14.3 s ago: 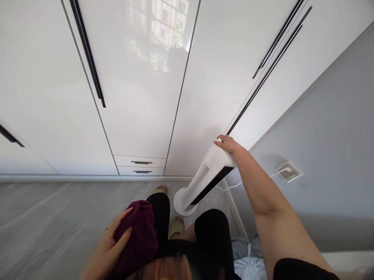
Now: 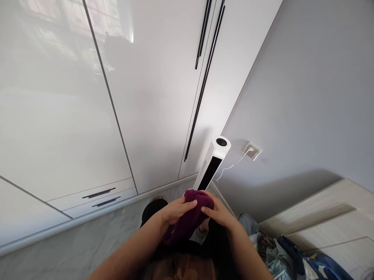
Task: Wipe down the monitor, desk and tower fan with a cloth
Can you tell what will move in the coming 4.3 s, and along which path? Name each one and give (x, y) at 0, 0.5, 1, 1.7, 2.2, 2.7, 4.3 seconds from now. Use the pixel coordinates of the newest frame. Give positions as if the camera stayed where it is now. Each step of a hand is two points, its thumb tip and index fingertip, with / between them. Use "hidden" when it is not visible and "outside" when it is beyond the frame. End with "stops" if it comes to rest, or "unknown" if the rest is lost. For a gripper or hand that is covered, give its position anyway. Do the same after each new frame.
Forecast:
purple cloth: (189, 215) (186, 213) (184, 210) (190, 219) (208, 208) (193, 196) (217, 144)
left hand: (196, 199)/(201, 199) (181, 194)/(180, 191) (180, 197)/(195, 201) (189, 198)/(194, 204) (182, 194)/(180, 178) unknown

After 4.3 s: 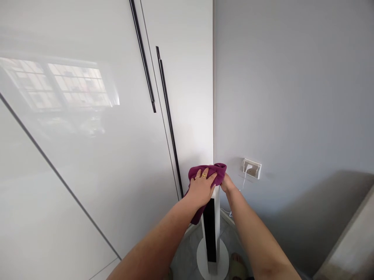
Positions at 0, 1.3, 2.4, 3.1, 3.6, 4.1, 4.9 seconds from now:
purple cloth: (205, 180) (205, 222) (196, 199) (198, 197) (195, 203) (202, 205) (208, 236)
white tower fan: (212, 226) (210, 215) (208, 251) (206, 245) (206, 262) (209, 242) (206, 211)
left hand: (214, 184)/(217, 174) (200, 207)/(198, 196) (215, 201)/(215, 188) (222, 209)/(220, 192) (216, 199)/(217, 185) (215, 218)/(223, 205) (212, 249)/(222, 244)
right hand: (215, 166)/(211, 168) (212, 167)/(208, 173) (205, 166)/(205, 174) (196, 177)/(207, 172) (194, 181)/(205, 171) (194, 180)/(206, 168) (196, 176)/(207, 168)

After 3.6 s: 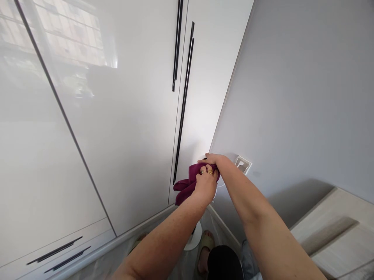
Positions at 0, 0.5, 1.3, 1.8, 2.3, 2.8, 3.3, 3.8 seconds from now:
purple cloth: (194, 181) (198, 184) (194, 211) (182, 236) (189, 210) (196, 182) (191, 215) (190, 223)
white tower fan: (196, 226) (200, 213) (201, 190) (198, 195) (199, 199) (205, 192) (199, 188) (196, 188)
left hand: (214, 181)/(215, 170) (208, 196)/(216, 187) (196, 221)/(205, 219) (198, 225)/(197, 224) unknown
right hand: (196, 163)/(205, 157) (196, 162)/(206, 155) (197, 159)/(206, 155) (198, 160)/(206, 155) (199, 161)/(206, 156) stops

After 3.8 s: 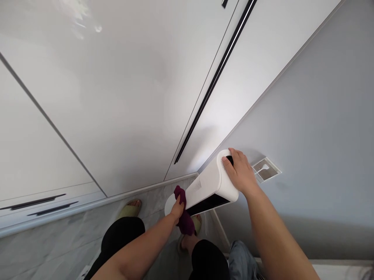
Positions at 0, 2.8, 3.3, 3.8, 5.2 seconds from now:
purple cloth: (183, 212) hidden hidden hidden (243, 181)
white tower fan: (207, 189) (207, 171) (211, 181) (216, 192) (211, 211)

